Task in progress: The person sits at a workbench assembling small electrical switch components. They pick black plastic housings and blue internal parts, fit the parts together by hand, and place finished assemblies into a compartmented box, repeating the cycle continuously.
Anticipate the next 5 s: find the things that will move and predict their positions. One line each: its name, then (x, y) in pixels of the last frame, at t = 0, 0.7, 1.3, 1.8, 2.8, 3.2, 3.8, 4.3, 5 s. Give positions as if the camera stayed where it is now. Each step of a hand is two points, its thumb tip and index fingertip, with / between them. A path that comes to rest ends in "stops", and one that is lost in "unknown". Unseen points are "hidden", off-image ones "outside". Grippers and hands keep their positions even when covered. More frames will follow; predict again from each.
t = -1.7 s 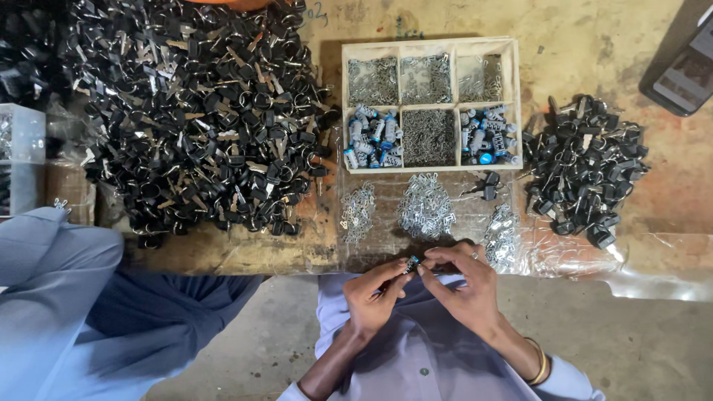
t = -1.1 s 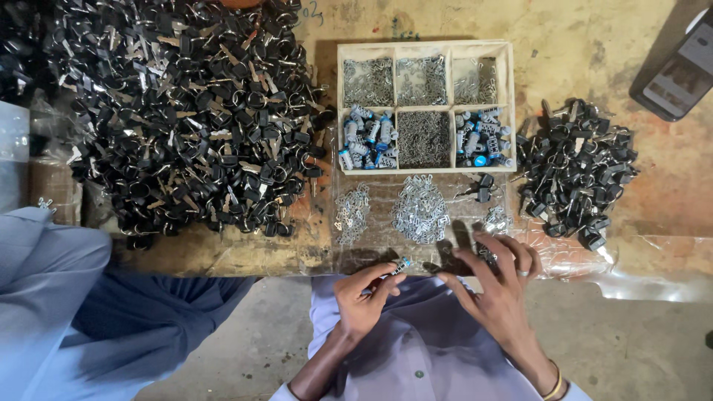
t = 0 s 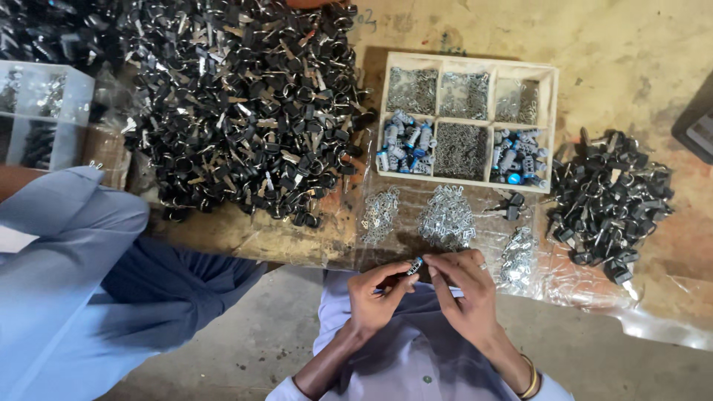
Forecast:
grey lock cylinder with blue cap: (413, 266) (399, 261) (384, 262) (399, 271) (422, 280) (411, 279) (408, 278) (412, 276) (422, 276)
left hand: (412, 279)/(407, 264) (397, 273)/(393, 260) (386, 275)/(379, 261) (400, 283)/(393, 271) (414, 295)/(414, 283) (405, 291)/(402, 277) (402, 292)/(398, 276) (406, 292)/(402, 276) (410, 290)/(413, 277)
right hand: (435, 272)/(430, 259) (422, 266)/(419, 250) (407, 263)/(408, 229) (440, 291)/(438, 282) (437, 296)/(433, 283) (466, 292)/(485, 264) (465, 302)/(478, 277) (481, 305)/(476, 287) (428, 292)/(437, 280)

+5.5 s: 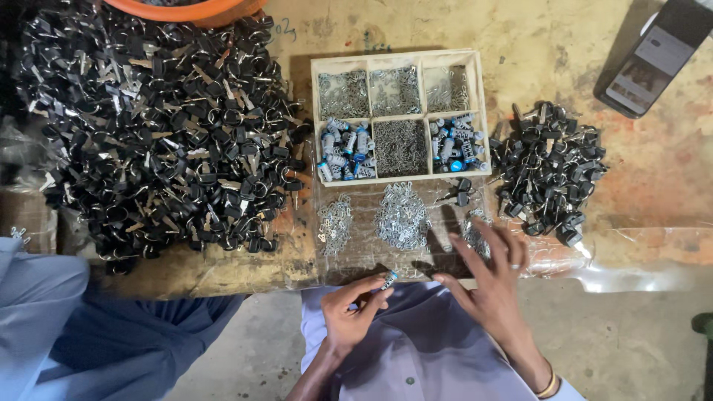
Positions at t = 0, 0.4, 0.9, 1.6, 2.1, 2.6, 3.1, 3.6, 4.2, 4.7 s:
grey lock cylinder with blue cap: (389, 280) (385, 276) (382, 271) (387, 269) (375, 270) (355, 270) (390, 268) (394, 266) (403, 278) (392, 274)
black-headed keys on a ring: (459, 192) (459, 192) (459, 192) (459, 192) (459, 192) (459, 192) (459, 192) (459, 192) (459, 192) (480, 228)
left hand: (386, 293)/(380, 280) (381, 291)/(376, 278) (380, 285)/(373, 272) (387, 282)/(379, 268) (373, 282)/(368, 271) (355, 284)/(347, 273) (390, 281)/(382, 267) (387, 283)/(384, 270) (395, 290)/(394, 284) (384, 276)/(390, 265)
right hand: (434, 278)/(446, 242) (430, 289)/(440, 254) (434, 269)/(446, 244) (407, 279)/(403, 268) (394, 274)/(383, 260) (387, 282)/(389, 244) (426, 265)/(419, 259) (406, 281)/(415, 257) (406, 290)/(409, 267) (474, 232)/(487, 220)

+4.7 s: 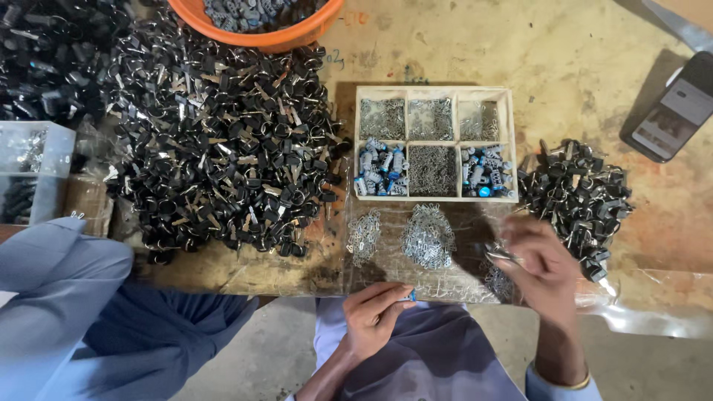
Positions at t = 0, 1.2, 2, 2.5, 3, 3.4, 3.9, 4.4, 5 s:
grey lock cylinder with blue cap: hidden hidden hidden (449, 178) (397, 177) (403, 177) (413, 176) (416, 179) (414, 186)
black-headed keys on a ring: hidden hidden hidden (595, 212) (486, 223) (478, 224) (476, 226) (473, 229) hidden
left hand: (401, 297)/(408, 286) (416, 321)/(414, 303) (464, 188)/(442, 170) (448, 185)/(445, 177) (399, 184)/(397, 167) (402, 182)/(401, 167) (412, 184)/(411, 167) (410, 188)/(408, 171) (414, 195)/(409, 181)
right hand: (495, 261)/(509, 249) (632, 231)/(640, 216) (576, 218)/(585, 205) (594, 216)/(604, 211) (481, 235)/(492, 226) (480, 234)/(485, 219) (434, 186)/(439, 175) (434, 182)/(435, 174) (432, 186)/(423, 178)

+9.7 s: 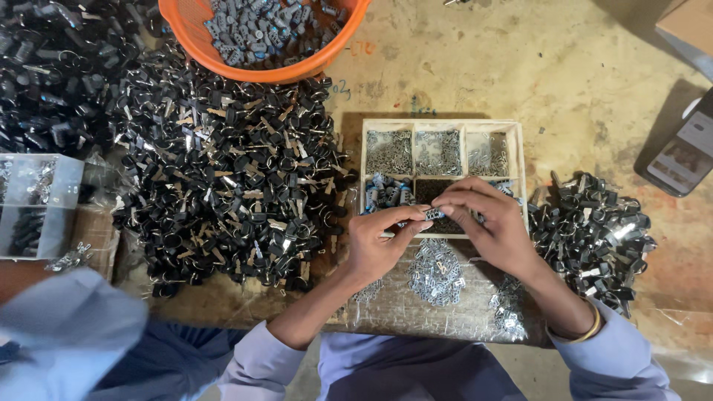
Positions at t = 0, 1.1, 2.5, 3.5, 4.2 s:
grey lock cylinder with blue cap: (433, 213) (432, 213) (420, 221) (409, 326) (422, 322)
left hand: (422, 222)/(420, 212) (422, 221)/(420, 213) (409, 230)/(403, 223) (407, 336)/(401, 323) (413, 337)/(413, 326)
right hand: (447, 213)/(438, 204) (448, 201)/(452, 194) (497, 266)/(499, 252) (461, 349)/(459, 339) (430, 336)/(437, 322)

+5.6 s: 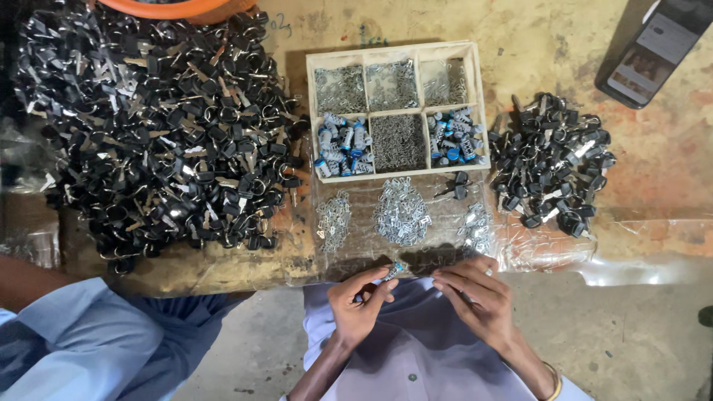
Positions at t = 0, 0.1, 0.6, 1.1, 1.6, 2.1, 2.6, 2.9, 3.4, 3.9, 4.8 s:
grey lock cylinder with blue cap: (394, 271) (395, 271) (407, 272) (410, 277) (401, 284) (390, 269) (392, 266) (397, 264) (389, 265) (361, 267) (404, 266)
left hand: (391, 285)/(384, 271) (393, 284)/(386, 270) (399, 287)/(399, 277) (404, 291)/(401, 279) (396, 293)/(395, 283) (387, 282)/(381, 267) (393, 278)/(385, 265) (390, 279)/(388, 266) (387, 279)/(381, 268) (361, 279)/(352, 268) (400, 278)/(395, 264)
right hand: (438, 287)/(438, 276) (428, 282)/(427, 272) (417, 285)/(424, 273) (422, 289)/(427, 277) (447, 285)/(446, 268) (443, 283)/(438, 268) (412, 277)/(410, 268) (405, 276)/(412, 270) (401, 280)/(394, 267) (389, 278)/(391, 259) (415, 276)/(423, 257)

